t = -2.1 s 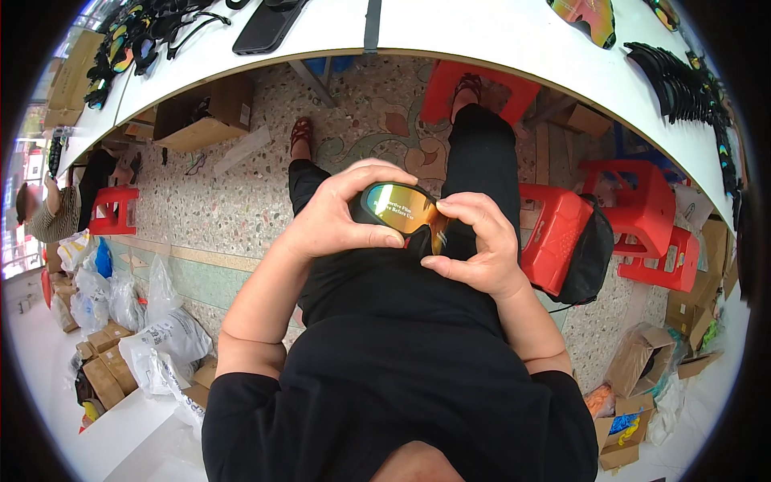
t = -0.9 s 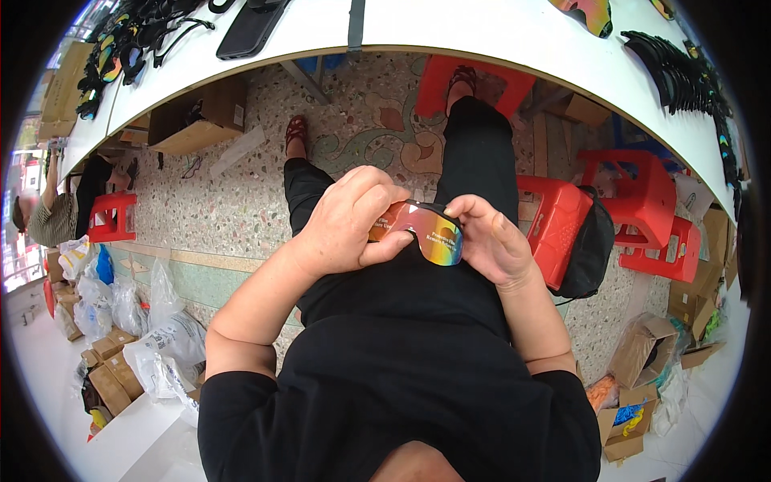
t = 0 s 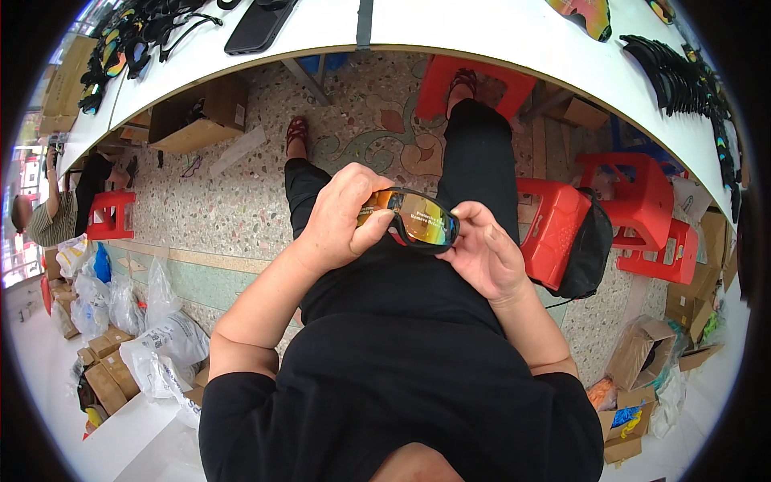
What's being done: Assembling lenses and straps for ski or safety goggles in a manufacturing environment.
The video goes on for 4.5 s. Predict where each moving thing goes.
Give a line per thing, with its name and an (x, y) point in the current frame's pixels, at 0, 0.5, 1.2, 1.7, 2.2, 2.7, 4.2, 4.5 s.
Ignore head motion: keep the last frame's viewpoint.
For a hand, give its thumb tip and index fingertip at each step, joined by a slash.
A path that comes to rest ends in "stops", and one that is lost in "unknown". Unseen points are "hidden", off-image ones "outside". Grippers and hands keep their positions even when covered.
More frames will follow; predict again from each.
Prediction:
goggles with rainbow mirrored lens: (405, 217) (407, 213) (408, 211) (415, 209) (415, 202) (412, 188) (440, 208) (433, 200)
left hand: (390, 215)/(387, 186) (387, 207)/(383, 183) (391, 210)/(386, 185) (394, 206)/(387, 186) (401, 208)/(381, 177) (402, 196)/(381, 171) (450, 243)/(415, 185) (428, 218)/(409, 179)
right hand: (487, 226)/(454, 209) (479, 222)/(454, 207) (475, 218)/(458, 200) (471, 227)/(453, 194) (482, 224)/(458, 188) (447, 238)/(454, 178) (438, 217)/(439, 199) (432, 248)/(434, 244)

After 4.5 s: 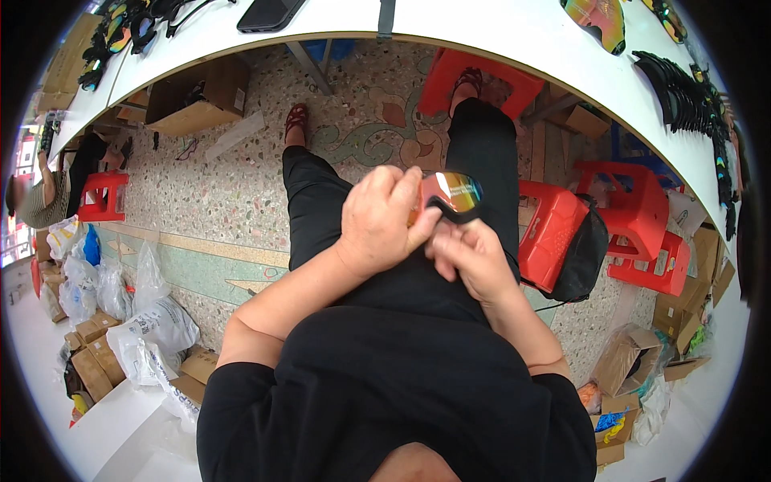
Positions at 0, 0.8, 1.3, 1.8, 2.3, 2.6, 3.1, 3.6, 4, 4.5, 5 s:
goggles with rainbow mirrored lens: (441, 195) (443, 224) (448, 218) (446, 185) (407, 186) (394, 180) (385, 175) (376, 180) (401, 154) (440, 185) (431, 169)
thin black goggle rim: hidden hidden hidden hidden hidden hidden hidden hidden (454, 83) (469, 204) (465, 191)
left hand: (434, 212)/(418, 172) (441, 250)/(429, 199) (435, 208)/(432, 187) (361, 160)/(367, 151) (422, 191)/(430, 174) (412, 185)/(417, 178) (405, 181)/(409, 177) (399, 185)/(400, 179) (426, 175)/(427, 158) (460, 218)/(464, 189) (455, 193)/(458, 171)
right hand: (437, 243)/(438, 239) (441, 229)/(454, 200) (436, 231)/(451, 197) (452, 206)/(466, 180) (419, 212)/(433, 181) (408, 213)/(420, 174) outside unknown

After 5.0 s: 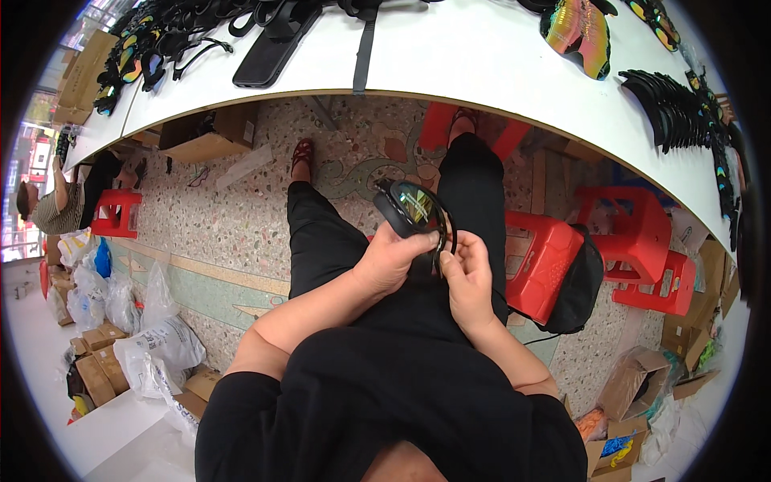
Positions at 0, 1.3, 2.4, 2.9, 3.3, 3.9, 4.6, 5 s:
goggles with rainbow mirrored lens: (412, 214) (466, 242) (463, 245) (461, 244) (465, 246) (468, 252) (464, 251) (472, 245)
thin black goggle rim: (447, 234) (477, 241) (475, 245) (475, 244) (480, 246) (485, 254) (482, 248) hidden
left hand: (433, 238)/(438, 215) (468, 241)/(464, 215) (453, 238)/(453, 224) (448, 232)/(449, 224) (454, 234)/(453, 230) (463, 234)/(461, 235) (449, 263)/(435, 254) (462, 254)/(451, 240)
right hand: (442, 251)/(444, 236) (476, 253)/(487, 243) (469, 248)/(473, 226) (468, 247)/(469, 225) (477, 248)/(476, 226) (481, 232)/(485, 237) (463, 262)/(484, 246) (483, 263)/(489, 235)

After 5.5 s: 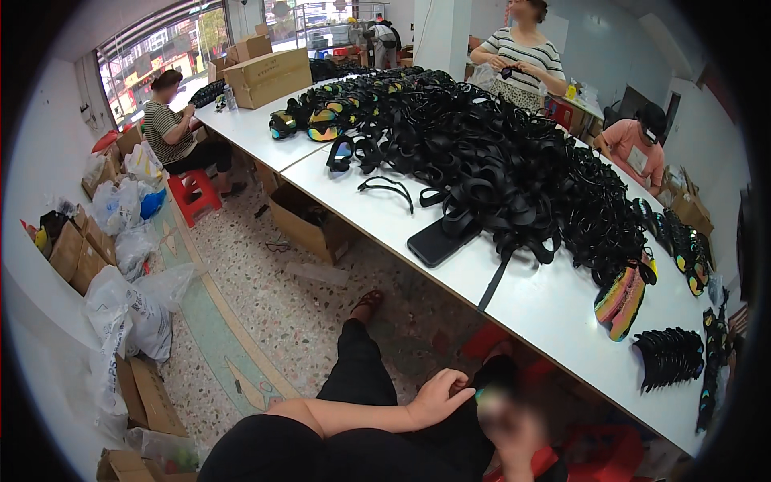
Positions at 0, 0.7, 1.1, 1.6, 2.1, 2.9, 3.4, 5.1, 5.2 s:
goggles with rainbow mirrored lens: (487, 402) (478, 438) (481, 444) (481, 441) (479, 445) (476, 439) (475, 440) (452, 441) (452, 445)
thin black goggle rim: hidden hidden hidden hidden (486, 454) (485, 445) (487, 443) (460, 431) (461, 433)
left hand: (472, 393)/(468, 379) (480, 422)/(483, 415) (495, 427)/(487, 427) (485, 435)/(483, 433) (487, 437)/(481, 434) (471, 430)/(466, 427) (468, 436)/(466, 423) (443, 448)/(451, 421) (445, 451)/(453, 424)
right hand: (487, 432)/(514, 410) (497, 428)/(497, 424) (496, 435)/(493, 434) (485, 441)/(485, 433) (483, 445)/(490, 441) (467, 446)/(491, 428) (475, 439)/(487, 420) (452, 457)/(471, 441) (449, 462)/(476, 434)

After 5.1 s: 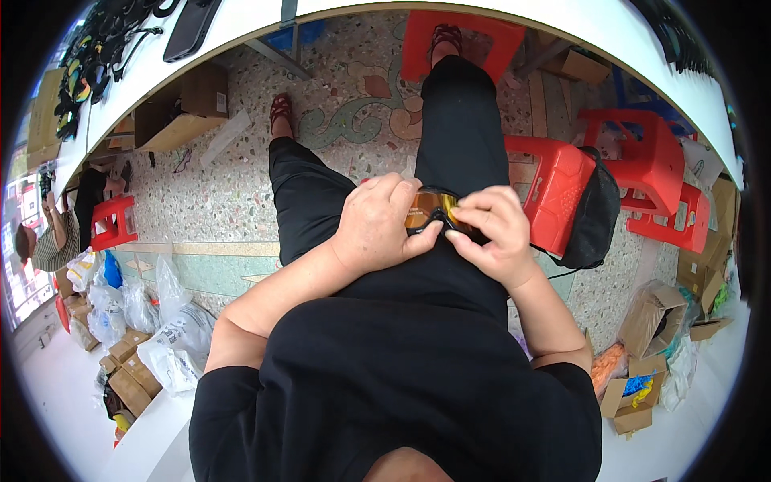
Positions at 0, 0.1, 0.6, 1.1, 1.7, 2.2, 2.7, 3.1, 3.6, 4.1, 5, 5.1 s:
goggles with rainbow mirrored lens: (436, 211) (440, 217) (442, 216) (439, 216) (446, 219) (451, 209) (448, 212) (444, 210) (445, 210) (428, 225) (437, 216) (437, 215)
thin black goggle rim: (437, 192) (441, 194) (441, 197) (445, 195) (449, 195) (451, 190) (450, 194) (442, 191) (442, 191) (428, 204) (435, 197) (435, 196)
left hand: (433, 225)/(415, 185) (437, 230)/(420, 188) (422, 239)/(421, 216) (429, 238)/(421, 190) (432, 230)/(433, 192) (438, 220)/(438, 188) (439, 218)/(438, 189) (431, 198)/(427, 188) (430, 189)/(427, 191) (408, 253)/(417, 187) (424, 231)/(423, 191) (424, 227)/(424, 189)
right hand: (452, 233)/(460, 200) (453, 243)/(462, 185) (450, 233)/(453, 207) (447, 241)/(462, 202) (442, 245)/(453, 191) (444, 246)/(444, 190) (439, 242)/(444, 198) (432, 233)/(440, 193) (431, 228)/(441, 190) (449, 259)/(450, 201) (437, 227)/(454, 192) (438, 224)/(452, 193)

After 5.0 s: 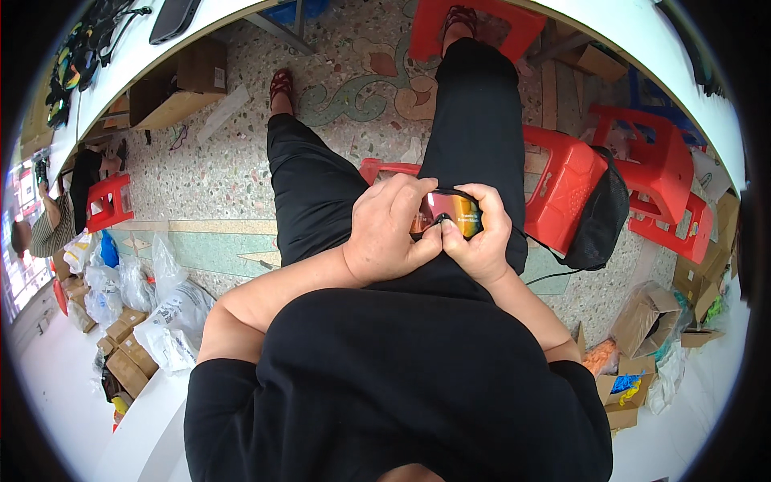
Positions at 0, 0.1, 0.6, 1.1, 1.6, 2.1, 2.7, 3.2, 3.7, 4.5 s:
goggles with rainbow mirrored lens: (443, 211) (443, 209) (432, 183) (660, 70) (662, 26) (659, 22) (661, 37) (649, 51) (647, 33) (650, 29)
thin black goggle rim: (443, 190) (443, 189) (435, 165) hidden hidden hidden hidden hidden hidden hidden
left hand: (429, 225)/(431, 184) (430, 221)/(432, 182) (413, 184)/(399, 159) (400, 180)/(406, 169) (415, 186)/(415, 175) (434, 194)/(427, 178) (684, 81)/(661, 69) (680, 67)/(664, 71) (669, 45)/(647, 46) (673, 41)/(648, 37)
right hand: (443, 221)/(463, 186) (443, 218)/(460, 186) (454, 208)/(471, 175) (678, 123)/(689, 122) (679, 64)/(684, 76) (677, 64)/(682, 74) (676, 77)/(686, 85) (658, 100)/(678, 100) unknown

